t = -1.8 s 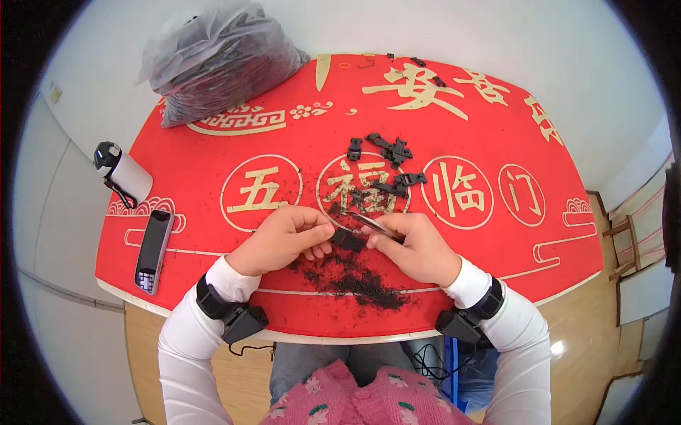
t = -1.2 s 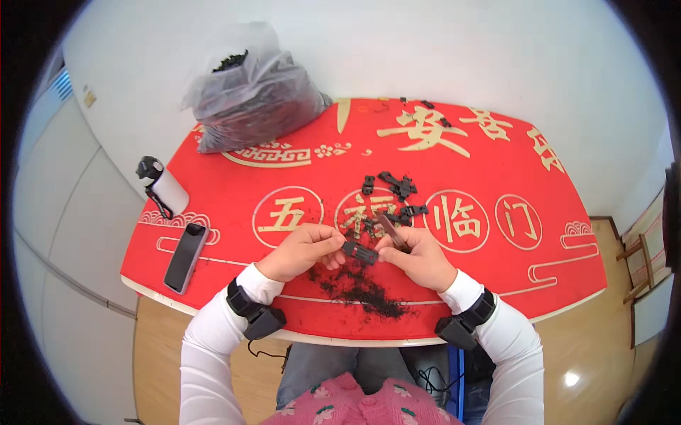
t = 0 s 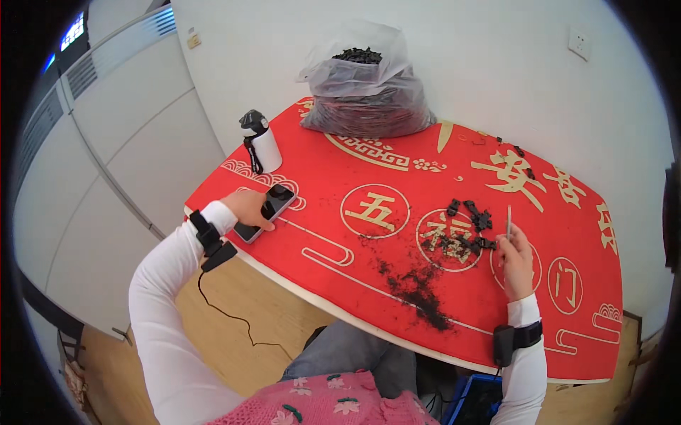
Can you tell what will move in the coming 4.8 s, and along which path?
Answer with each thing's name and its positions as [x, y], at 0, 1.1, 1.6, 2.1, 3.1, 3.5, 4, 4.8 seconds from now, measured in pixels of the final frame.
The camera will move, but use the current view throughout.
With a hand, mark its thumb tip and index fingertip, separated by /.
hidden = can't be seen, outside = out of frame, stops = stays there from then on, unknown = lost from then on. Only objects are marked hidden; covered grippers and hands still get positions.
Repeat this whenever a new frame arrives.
metal utility knife: [509, 226] [548, 232] [551, 233] [542, 231] [533, 228] stops
purple smartphone: [265, 212] [270, 211] [270, 213] [270, 213] [271, 208] [277, 202] stops
left hand: [270, 227]/[259, 208] [284, 218]/[274, 179] [481, 260]/[493, 235] [459, 245]/[467, 236] [275, 224]/[265, 198] [275, 217]/[269, 179] stops
right hand: [502, 235]/[503, 222] [538, 237]/[540, 228] [544, 236]/[544, 229] [541, 234]/[539, 227] [529, 236]/[526, 231] [533, 234]/[533, 226] [530, 236]/[529, 229] [529, 238]/[528, 231]

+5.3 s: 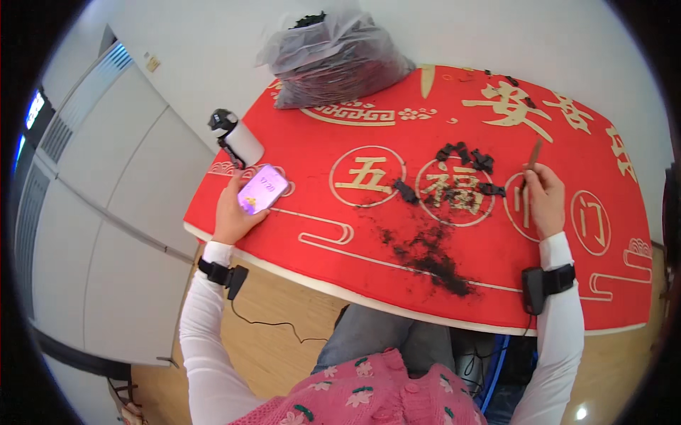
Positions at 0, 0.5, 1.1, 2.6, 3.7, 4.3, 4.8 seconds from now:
metal utility knife: [533, 158] [515, 176] [523, 182] [526, 159] [473, 205] [465, 223] [463, 224]
purple smartphone: [262, 190] [257, 203] stops
black plastic buckle: [492, 190] [492, 190] hidden [469, 175] [424, 223] stops
left hand: [265, 210]/[241, 171] [297, 191]/[292, 148] [447, 243]/[472, 201] [463, 187]/[457, 173] [409, 226]/[414, 208] [420, 231]/[421, 216] [419, 231]/[425, 217]
right hand: [532, 169]/[527, 165] [520, 170]/[512, 170] [545, 180]/[531, 172] [529, 173]/[521, 167] [477, 211]/[475, 205] [473, 228]/[470, 216] [471, 229]/[469, 219]

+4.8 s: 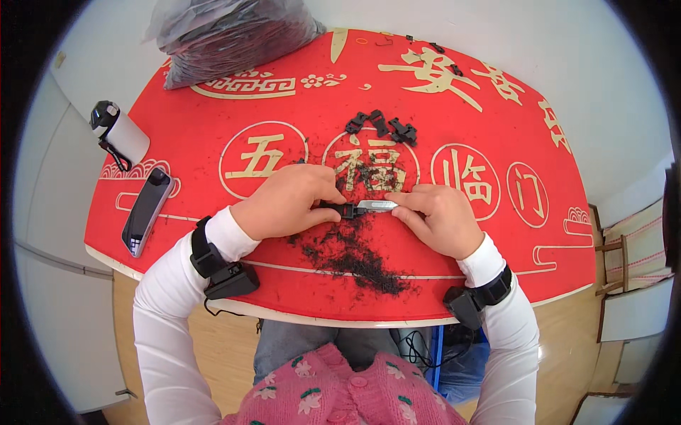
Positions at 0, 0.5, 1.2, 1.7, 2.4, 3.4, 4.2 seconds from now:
metal utility knife: [387, 206] [388, 210] [382, 201] [381, 200] [391, 183] [376, 214] [366, 217]
left hand: [335, 220]/[340, 202] [334, 219]/[338, 203] [343, 220]/[328, 209] [342, 218]/[328, 208] [342, 222]/[329, 208] [345, 211]/[327, 213] [342, 214]/[329, 214]
right hand: [398, 212]/[393, 200] [397, 214]/[393, 204] [397, 205]/[385, 189] [392, 204]/[386, 191] [398, 193]/[395, 180] [388, 221]/[368, 199] [377, 228]/[360, 199]

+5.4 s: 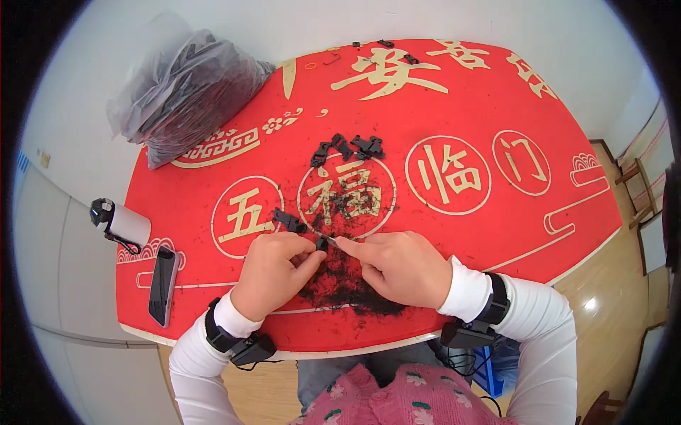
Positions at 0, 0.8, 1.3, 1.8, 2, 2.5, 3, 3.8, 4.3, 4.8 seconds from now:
metal utility knife: [334, 241] [337, 236] [341, 231] [352, 250] [363, 239] [354, 230] [359, 230] [363, 232] stops
black plastic buckle: [320, 245] [322, 243] [324, 242] [322, 245] [321, 245] [319, 235] [318, 229] [327, 233] stops
left hand: [320, 256]/[310, 254] [323, 254]/[313, 253] [323, 254]/[313, 253] [322, 255]/[313, 253] [319, 256]/[310, 254] [311, 248]/[306, 239] [312, 243]/[305, 232] stops
right hand: [366, 265]/[339, 238] [378, 251]/[355, 218] [373, 258]/[352, 231] [367, 261]/[336, 240] [371, 252]/[340, 236] [370, 245]/[343, 210] [376, 246]/[349, 215] [380, 247]/[355, 220] stops

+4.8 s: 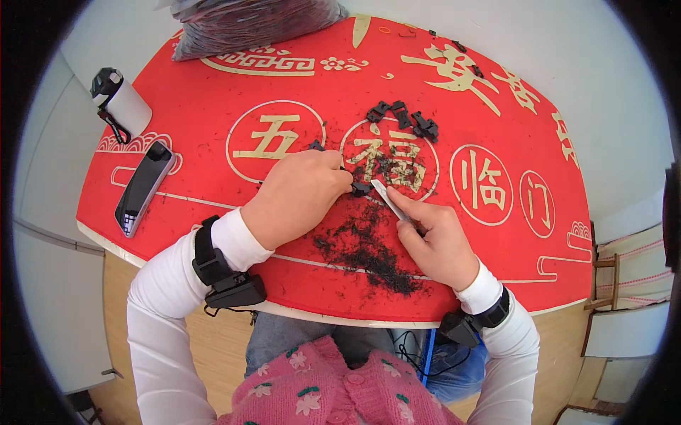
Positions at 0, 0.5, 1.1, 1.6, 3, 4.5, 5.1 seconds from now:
metal utility knife: [395, 206] [393, 206] [391, 208] [389, 209] [403, 193] [349, 183] [437, 150]
black plastic buckle: [360, 189] [361, 188] [360, 189] [358, 189] [351, 193] [335, 180] [362, 215]
left hand: [342, 190]/[340, 183] [345, 192]/[341, 186] [347, 187]/[342, 184] [346, 186]/[344, 180] [337, 204]/[332, 184] [332, 185]/[326, 180] [360, 207]/[358, 204]
right hand: [404, 224]/[389, 188] [403, 224]/[388, 187] [402, 228]/[388, 192] [401, 228]/[386, 193] [409, 211]/[402, 173] [368, 225]/[358, 187] [431, 178]/[423, 148]

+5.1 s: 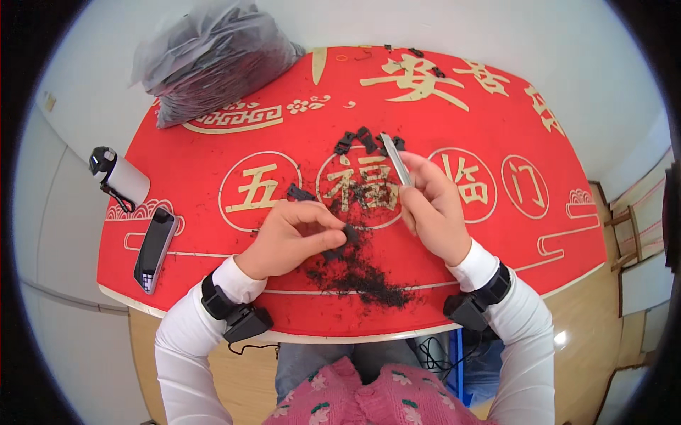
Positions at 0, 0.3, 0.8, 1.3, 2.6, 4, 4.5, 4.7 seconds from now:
metal utility knife: [398, 165] [380, 195] [412, 180] [404, 186] [387, 189] [388, 180] [397, 163] [385, 179]
black plastic buckle: [343, 241] [345, 243] [361, 211] [356, 207] [354, 211] hidden hidden hidden
black plastic buckle: [301, 194] [301, 194] [301, 194] [301, 194] [301, 194] [301, 194] [307, 202] [304, 222]
left hand: [339, 235]/[338, 232] [344, 243]/[345, 236] [337, 221]/[343, 214] [334, 210]/[340, 200] [335, 219]/[339, 201] [252, 157]/[251, 133] [299, 206]/[301, 189] [296, 227]/[295, 209]
right hand: [398, 193]/[385, 167] [372, 220]/[364, 217] [384, 203]/[385, 207] [382, 209]/[384, 211] [377, 210]/[380, 216] [377, 197]/[375, 205] [405, 173]/[391, 163] [399, 186]/[386, 172]

